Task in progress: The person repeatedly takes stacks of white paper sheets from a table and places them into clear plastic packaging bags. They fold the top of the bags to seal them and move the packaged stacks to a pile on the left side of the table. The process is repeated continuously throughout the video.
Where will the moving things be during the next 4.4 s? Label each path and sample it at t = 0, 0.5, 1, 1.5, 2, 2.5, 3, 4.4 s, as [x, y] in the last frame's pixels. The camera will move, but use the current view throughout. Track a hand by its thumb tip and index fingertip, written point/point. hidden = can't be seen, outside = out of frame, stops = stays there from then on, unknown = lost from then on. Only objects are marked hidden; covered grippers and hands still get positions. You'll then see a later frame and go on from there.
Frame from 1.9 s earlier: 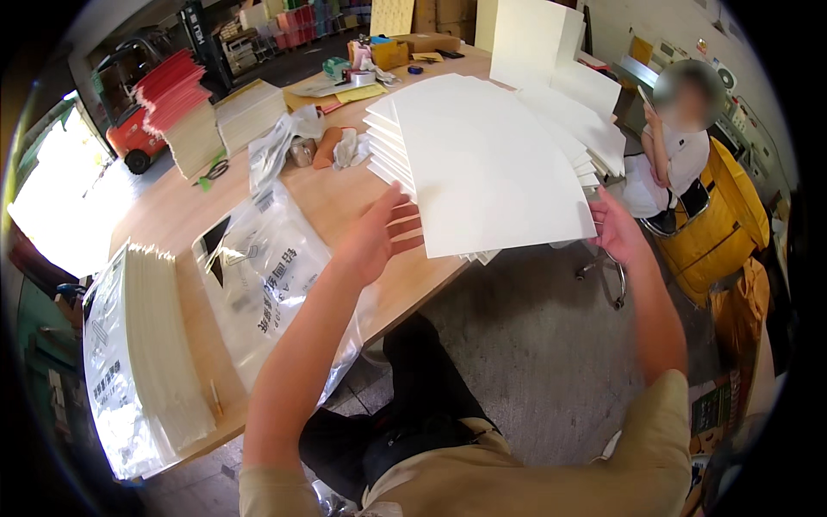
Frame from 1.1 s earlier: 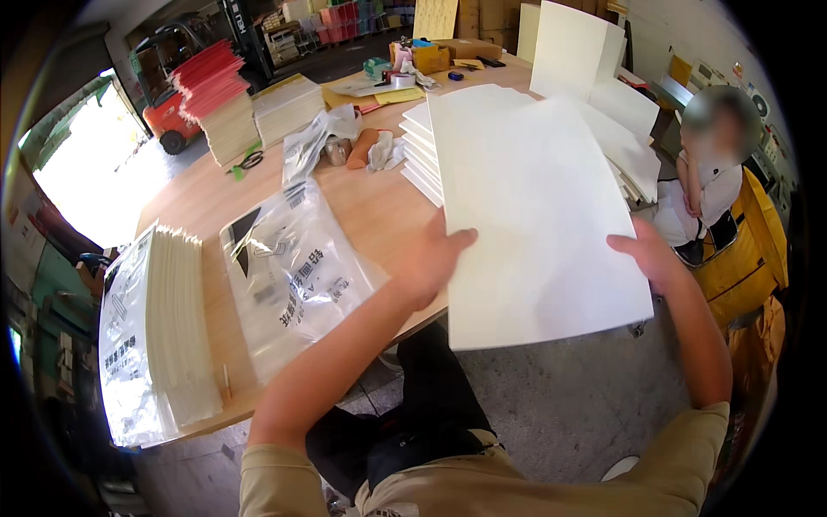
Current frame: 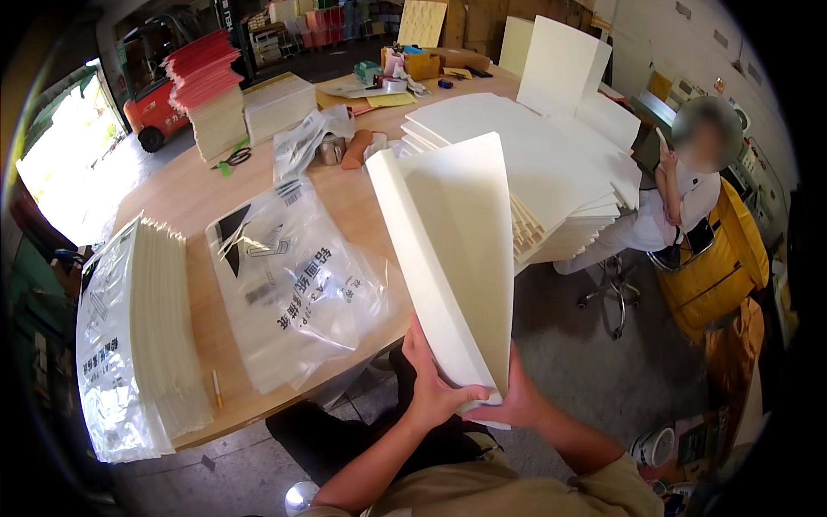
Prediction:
bundle of white paper sheets: [455, 265] [425, 280] [370, 312] [341, 330] [436, 261] [537, 225] [519, 245] [423, 349]
clear printed plastic bag: [295, 278] [295, 278] [295, 278] [295, 278] [295, 278] [295, 278] [308, 242] [311, 269]
left hand: [493, 392]/[411, 316] [455, 386]/[420, 327] [351, 355]/[355, 318] [359, 379]/[340, 340] [449, 370]/[403, 317] [370, 369]/[361, 343] [308, 296]/[284, 301] [305, 234]/[287, 253]
right hand: [466, 413]/[492, 325] [479, 409]/[481, 341] [517, 424]/[489, 340] [458, 400]/[455, 358] [534, 376]/[531, 342] [582, 352]/[563, 327] [581, 354]/[566, 334] [535, 414]/[536, 403]

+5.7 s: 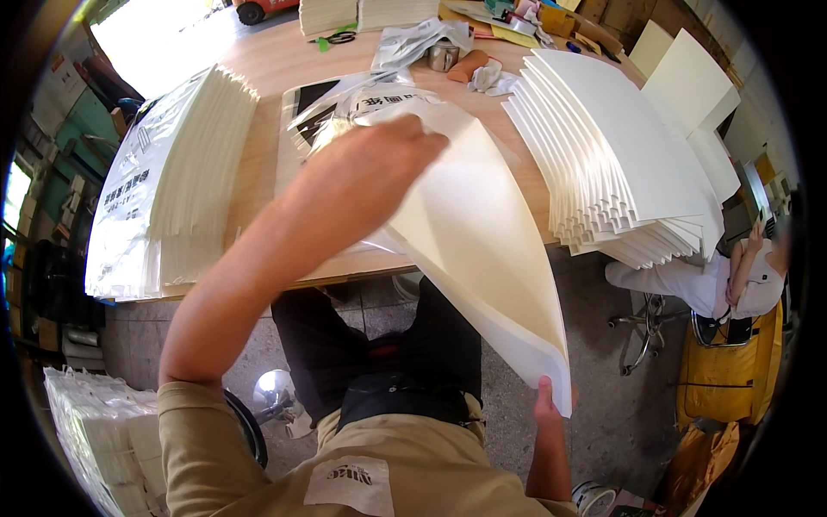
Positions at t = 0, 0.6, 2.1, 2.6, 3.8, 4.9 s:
bundle of white paper sheets: [472, 239] [455, 230] [425, 188] [442, 158] [383, 185] [393, 178]
clear printed plastic bag: [368, 116] [425, 171] [413, 168] [441, 152] [385, 189] [391, 188]
left hand: [412, 165]/[438, 145] [497, 284]/[520, 250] [392, 307]/[375, 290] [405, 305]/[410, 295] [354, 293]/[317, 254] [367, 304]/[378, 299]
right hand: [542, 378]/[552, 361] [518, 356]/[527, 340] [473, 292]/[489, 268] [473, 286]/[493, 264] [442, 255]/[464, 232] [449, 238]/[448, 226]

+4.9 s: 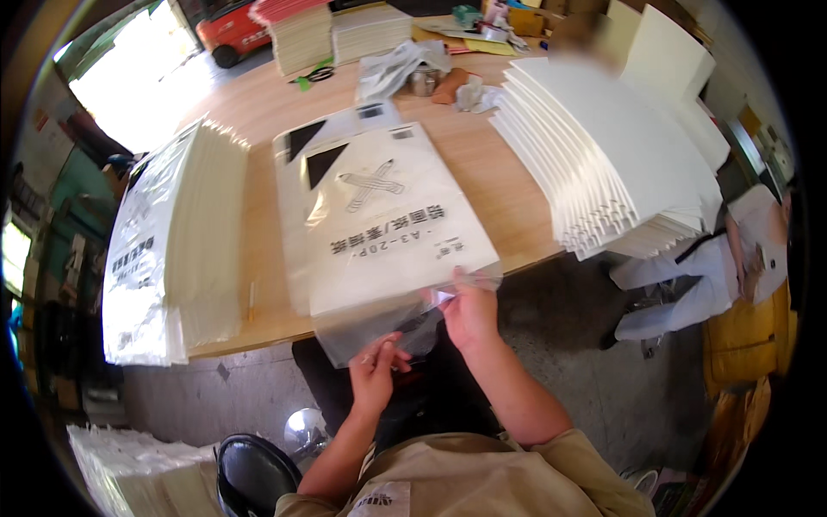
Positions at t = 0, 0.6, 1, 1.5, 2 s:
bundle of white paper sheets: [392, 217] [387, 226] [390, 223] [391, 218] [366, 207]
clear printed plastic bag: [392, 226] [388, 236] [389, 232] [390, 227] [368, 216]
left hand: [387, 342]/[397, 335] [326, 332]/[312, 314] [325, 315]/[310, 291] [322, 290]/[301, 272] [310, 301]/[282, 261]
right hand: [455, 267]/[452, 255] [460, 291]/[448, 291] [478, 252]/[481, 256] [454, 247]/[453, 254] [474, 257]/[465, 233]

